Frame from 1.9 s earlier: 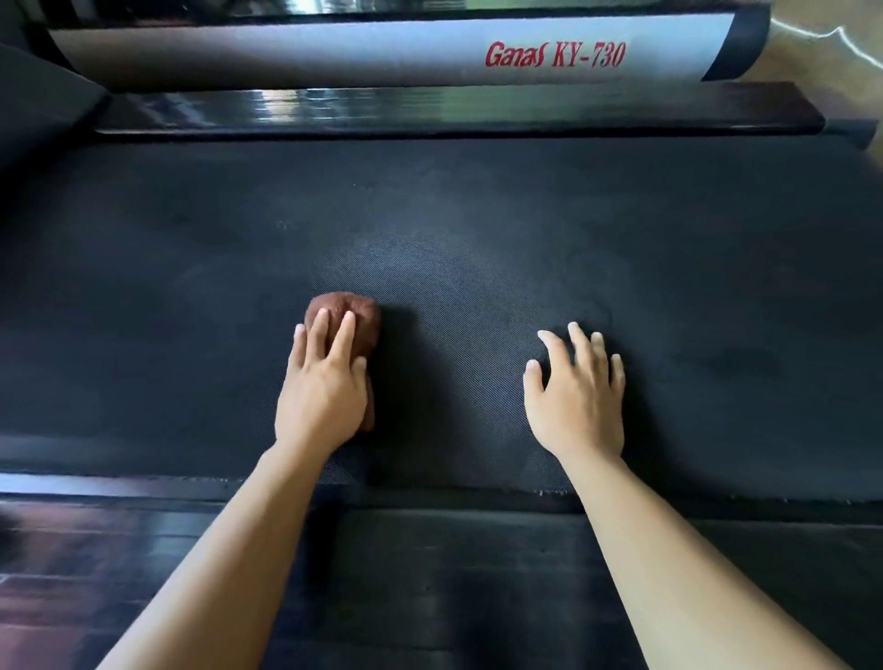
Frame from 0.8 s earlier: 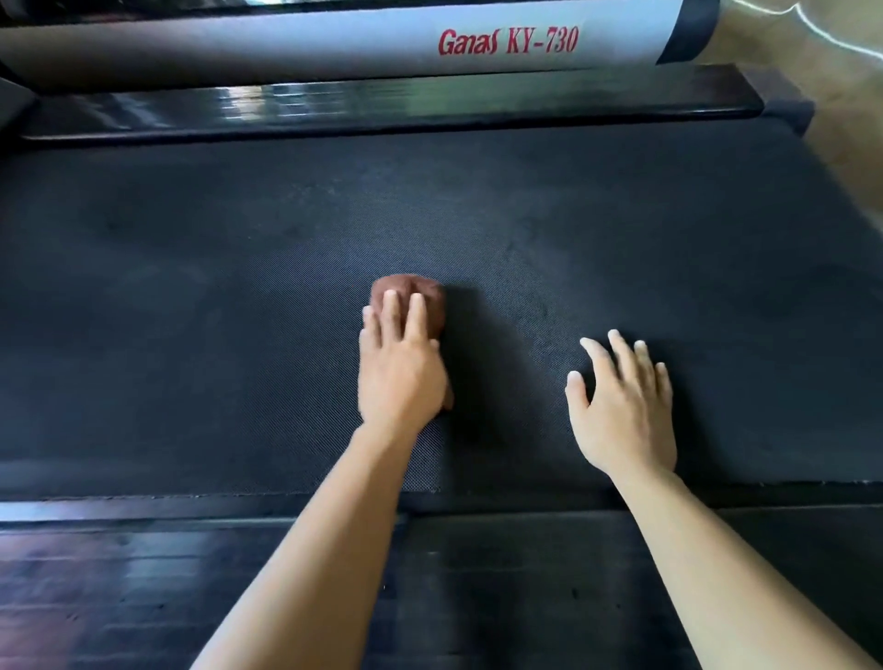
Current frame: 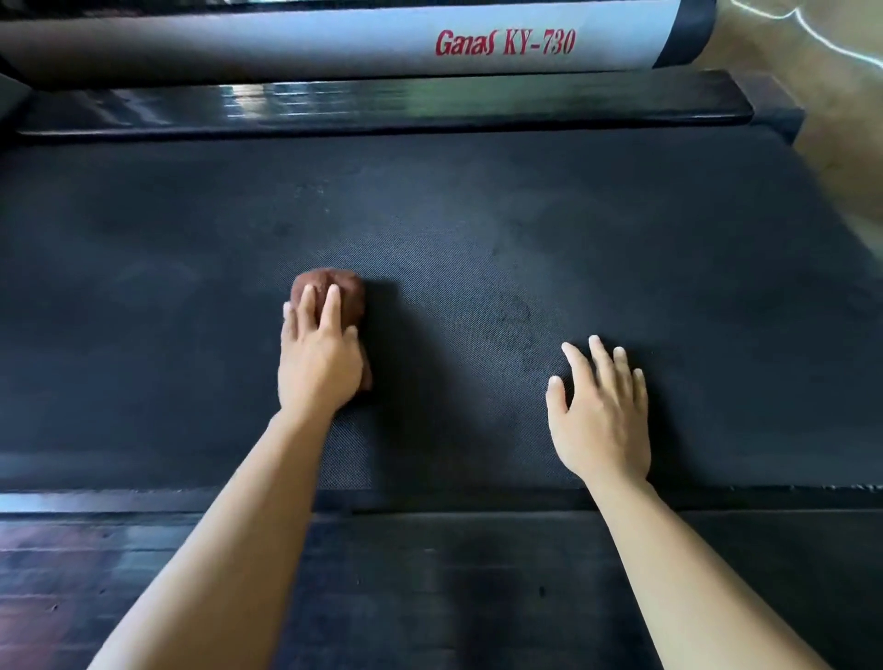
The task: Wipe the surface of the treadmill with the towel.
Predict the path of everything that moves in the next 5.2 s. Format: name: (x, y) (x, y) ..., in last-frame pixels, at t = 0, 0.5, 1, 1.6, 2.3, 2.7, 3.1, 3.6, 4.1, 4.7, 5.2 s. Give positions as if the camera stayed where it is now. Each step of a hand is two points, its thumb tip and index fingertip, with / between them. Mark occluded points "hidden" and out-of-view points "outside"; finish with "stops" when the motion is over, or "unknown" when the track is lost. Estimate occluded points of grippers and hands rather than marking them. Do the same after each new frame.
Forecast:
brown folded towel: (330, 318) (485, 360) (464, 269) (399, 349) (419, 395) (533, 335) (511, 368) (580, 271) (492, 328) (583, 394) (625, 321)
left hand: (346, 328)/(328, 289) (493, 380)/(492, 335) (477, 283)/(467, 242) (417, 361)/(401, 313) (437, 417)/(421, 370) (549, 358)/(535, 309) (522, 389)/(518, 342) (592, 287)/(589, 242) (506, 345)/(500, 303) (592, 421)/(593, 369) (644, 343)/(631, 292)
right hand: (560, 381)/(575, 349) (562, 381)/(577, 351) (563, 379)/(576, 350) (567, 379)/(576, 348) (660, 377)/(679, 348) (658, 378)/(680, 348) (659, 377)/(680, 347) (665, 378)/(680, 348) (672, 378)/(683, 348) (670, 380)/(681, 349) (737, 383)/(740, 357)

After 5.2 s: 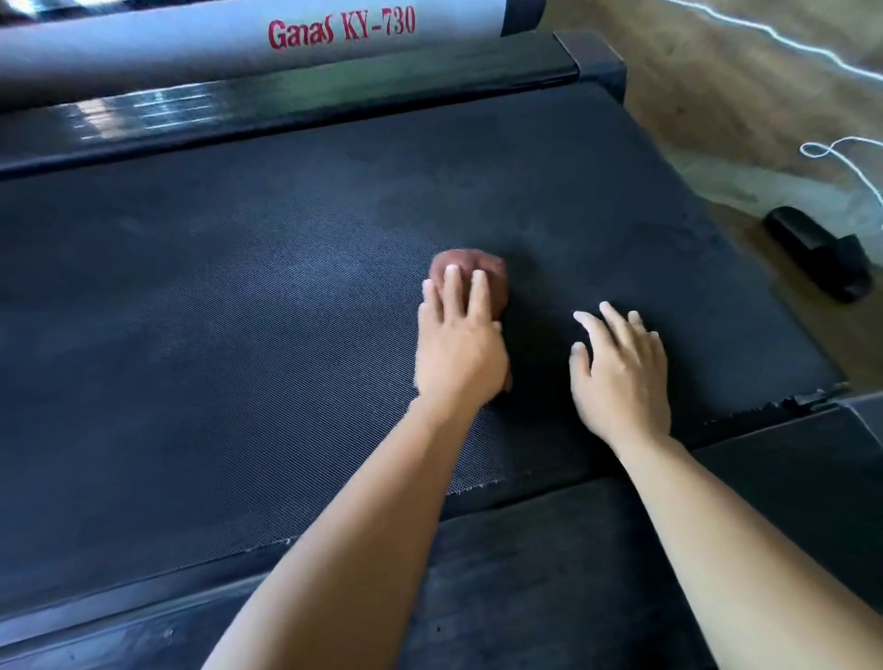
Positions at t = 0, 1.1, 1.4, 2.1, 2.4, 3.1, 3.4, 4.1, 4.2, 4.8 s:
brown folded towel: (469, 307) (471, 380) (382, 400) (375, 381) (271, 404) outside outside outside outside outside
left hand: (490, 325)/(470, 275) (485, 404)/(476, 347) (400, 420)/(387, 366) (388, 384)/(389, 334) (283, 396)/(277, 344) outside outside outside outside outside
right hand: (583, 347)/(585, 319) (584, 346)/(585, 317) (584, 346)/(585, 317) (527, 352)/(535, 329) (416, 366)/(419, 343) (56, 402)/(67, 381) outside outside outside outside

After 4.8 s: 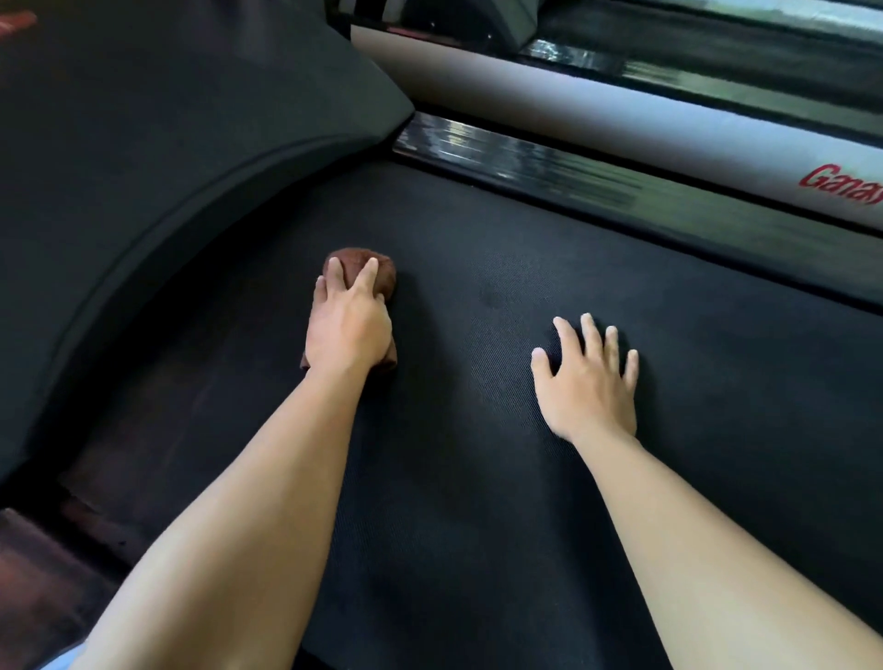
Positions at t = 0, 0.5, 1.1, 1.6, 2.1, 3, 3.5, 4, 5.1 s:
brown folded towel: (356, 301) (490, 343) (368, 239) (449, 293) (419, 205) (458, 218) (460, 261) (512, 307) (587, 374)
left hand: (374, 291)/(369, 255) (512, 342)/(522, 302) (382, 235)/(376, 207) (463, 294)/(471, 257) (433, 206)/(434, 179) (474, 218)/(478, 189) (471, 261)/(482, 229) (527, 310)/(540, 274) (600, 380)/(612, 339)
right hand: (541, 351)/(563, 318) (550, 347)/(568, 312) (549, 346)/(570, 313) (551, 348)/(569, 319) (550, 350)/(569, 320) (549, 345)/(567, 316) (550, 347)/(569, 314) (553, 347)/(571, 314) (764, 447)/(794, 417)

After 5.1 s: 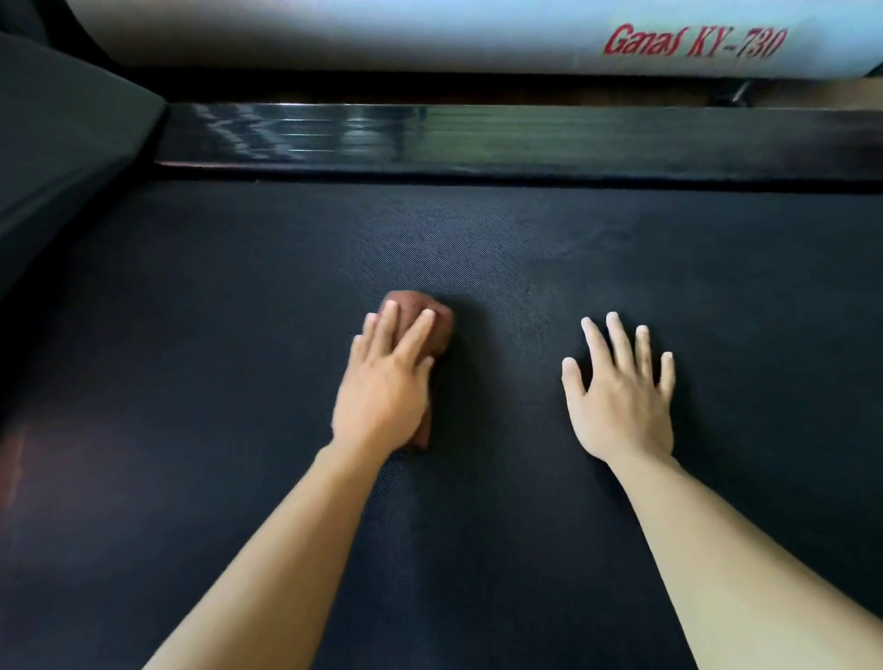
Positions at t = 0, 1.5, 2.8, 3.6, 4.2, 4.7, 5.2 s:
brown folded towel: (408, 355) (462, 307) (426, 243) (387, 288) (418, 350) (509, 326) (398, 299)
left hand: (421, 357)/(422, 311) (473, 309)/(485, 269) (440, 241)/(441, 203) (405, 293)/(402, 248) (431, 357)/(430, 308) (529, 332)/(532, 286) (417, 298)/(409, 256)

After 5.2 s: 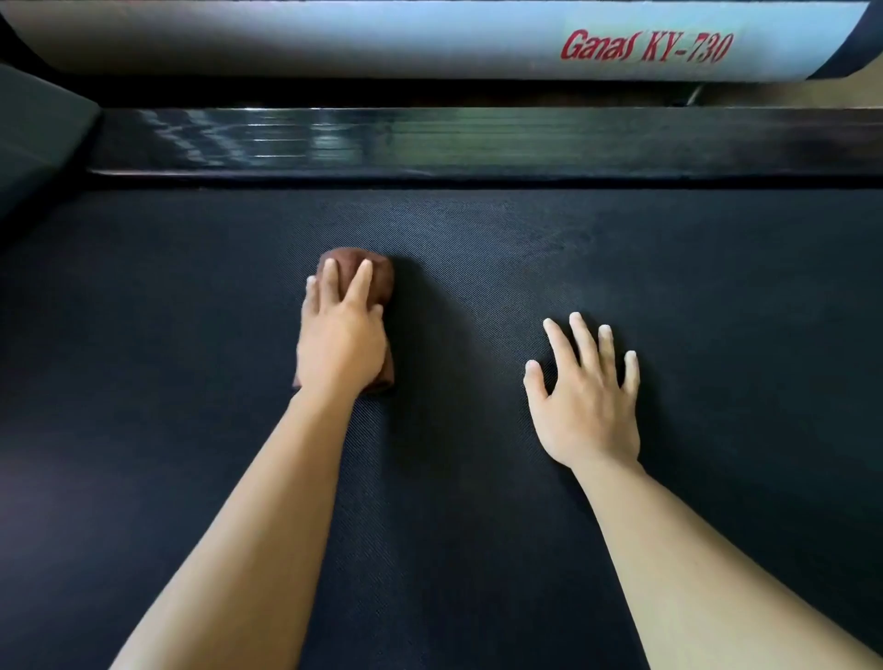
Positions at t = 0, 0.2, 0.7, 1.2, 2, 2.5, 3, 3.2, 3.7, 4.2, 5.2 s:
brown folded towel: (352, 308) (443, 315) (354, 325) (421, 379) (623, 351) (436, 348) (617, 370) (512, 367) (559, 249) (460, 301) (424, 284)
left hand: (372, 306)/(362, 262) (463, 320)/(457, 272) (373, 323)/(362, 279) (439, 383)/(437, 329) (649, 359)/(645, 308) (455, 352)/(443, 304) (641, 379)/(652, 326) (527, 375)/(531, 323) (581, 251)/(576, 210) (475, 305)/(473, 262) (440, 287)/(429, 245)
right hand: (535, 366)/(556, 324) (537, 366)/(556, 322) (535, 366)/(556, 324) (535, 367)/(555, 322) (694, 381)/(711, 342) stops

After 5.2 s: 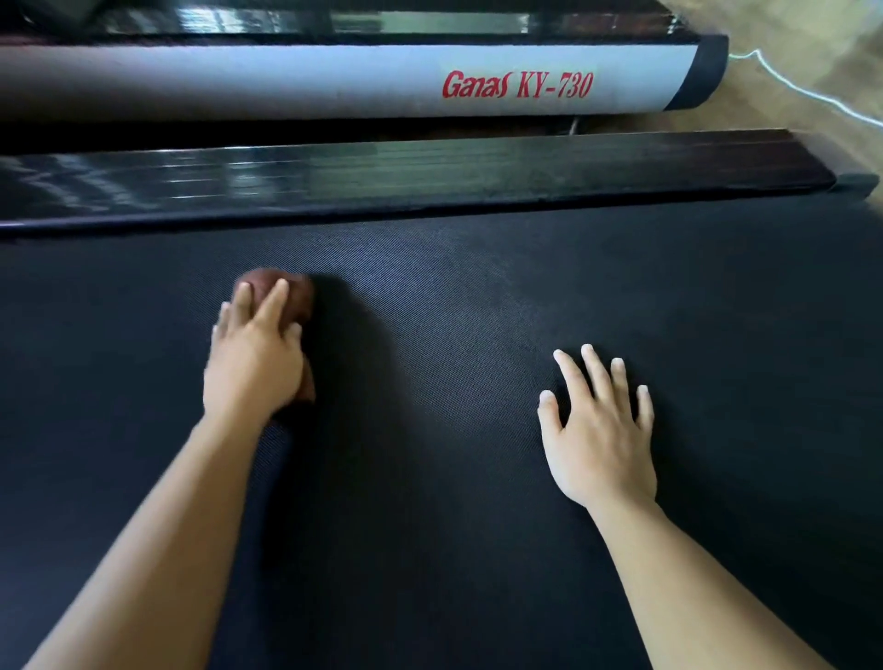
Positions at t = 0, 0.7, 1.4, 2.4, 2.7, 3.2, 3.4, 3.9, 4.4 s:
brown folded towel: (273, 325) (412, 359) (455, 318) (366, 486) (304, 432) (431, 541) (325, 552) (494, 604) (264, 601)
left hand: (290, 326)/(276, 282) (427, 366)/(442, 321) (472, 327)/(479, 282) (383, 490)/(386, 428) (327, 423)/(311, 372) (456, 539)/(456, 472) (347, 549)/(338, 480) (525, 610)/(521, 528) (295, 602)/(273, 525)
right hand: (550, 396)/(566, 355) (550, 395)/(565, 354) (550, 397)/(565, 355) (551, 393)/(567, 352) (550, 395)/(565, 354) (550, 396)/(564, 356) (553, 408)/(568, 363) (583, 595)/(601, 524) (576, 630)/(600, 554)

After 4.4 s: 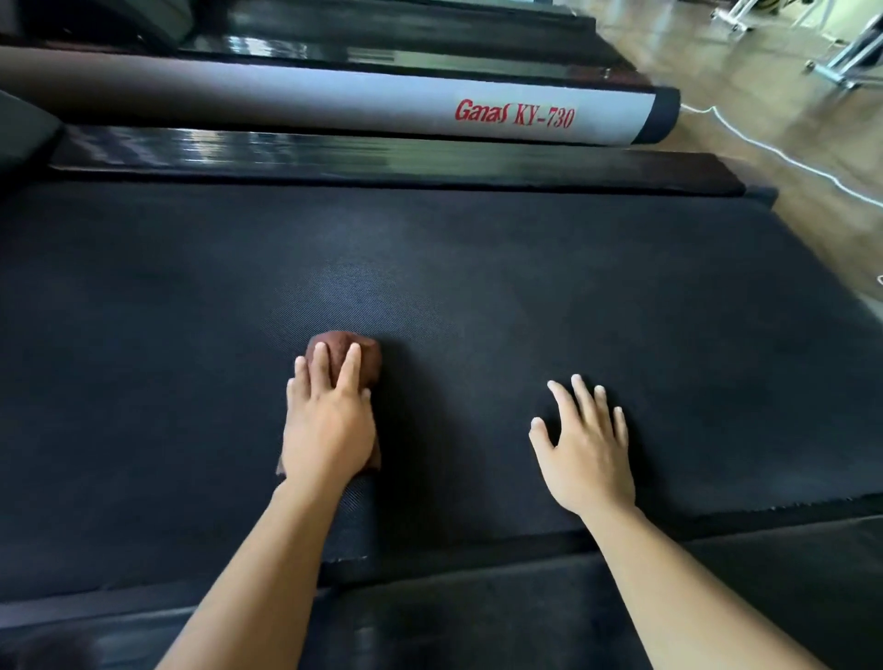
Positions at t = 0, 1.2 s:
brown folded towel: (339, 390) (460, 426)
left hand: (360, 391)/(346, 345) (476, 427)/(467, 379)
right hand: (538, 422)/(556, 384) (589, 419)/(590, 387)

